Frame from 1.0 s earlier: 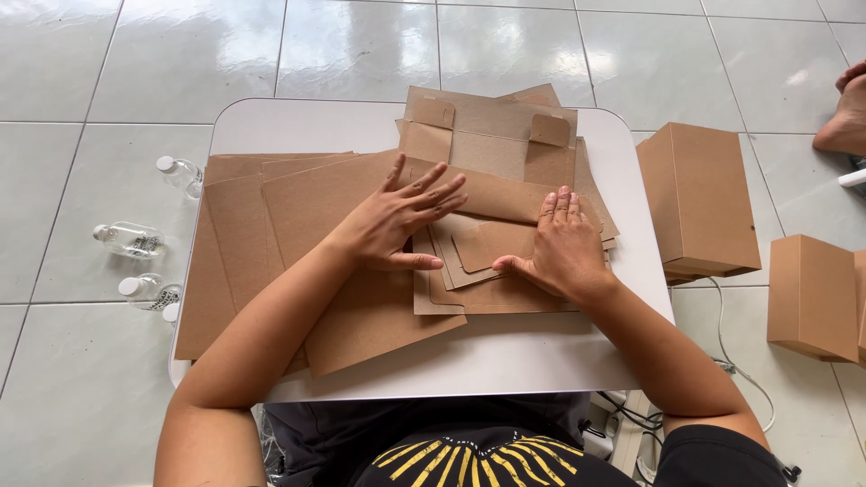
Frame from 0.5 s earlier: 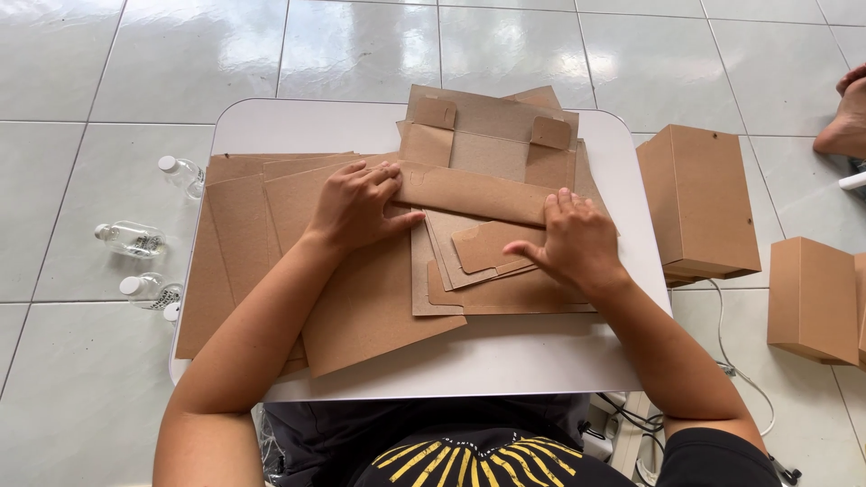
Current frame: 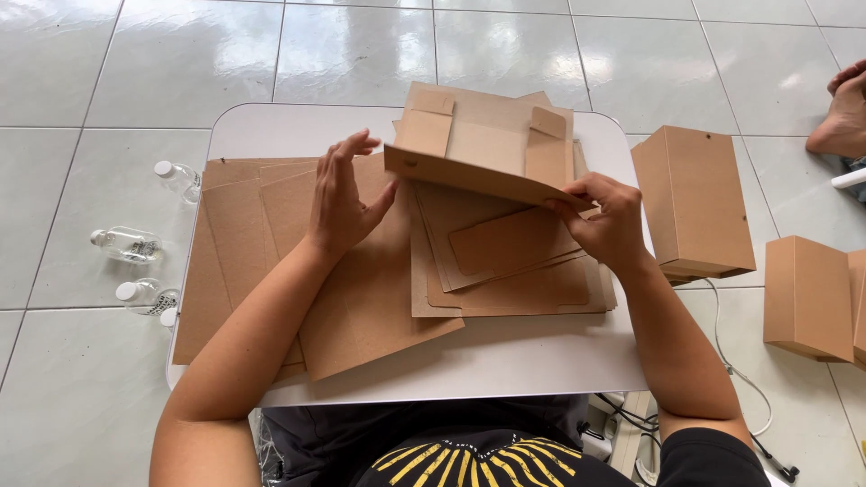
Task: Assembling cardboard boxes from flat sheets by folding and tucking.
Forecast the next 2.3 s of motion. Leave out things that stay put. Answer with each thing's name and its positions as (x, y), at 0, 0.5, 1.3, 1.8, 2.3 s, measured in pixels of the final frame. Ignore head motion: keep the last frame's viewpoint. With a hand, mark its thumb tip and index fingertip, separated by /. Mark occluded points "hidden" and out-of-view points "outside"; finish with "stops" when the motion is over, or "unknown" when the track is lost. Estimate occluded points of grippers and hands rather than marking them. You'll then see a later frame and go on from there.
partly folded brown cardboard box blank with side flaps: (484, 143) (517, 174) (499, 181) (478, 182) (497, 180)
left hand: (395, 180)/(368, 129) (443, 252)/(435, 192) (414, 191)/(404, 174) (455, 295)/(451, 232) (444, 264)/(437, 213)
right hand: (547, 198)/(553, 198) (506, 269)/(496, 205) (569, 222)/(561, 209) (514, 258)/(524, 210) (541, 269)/(546, 191)

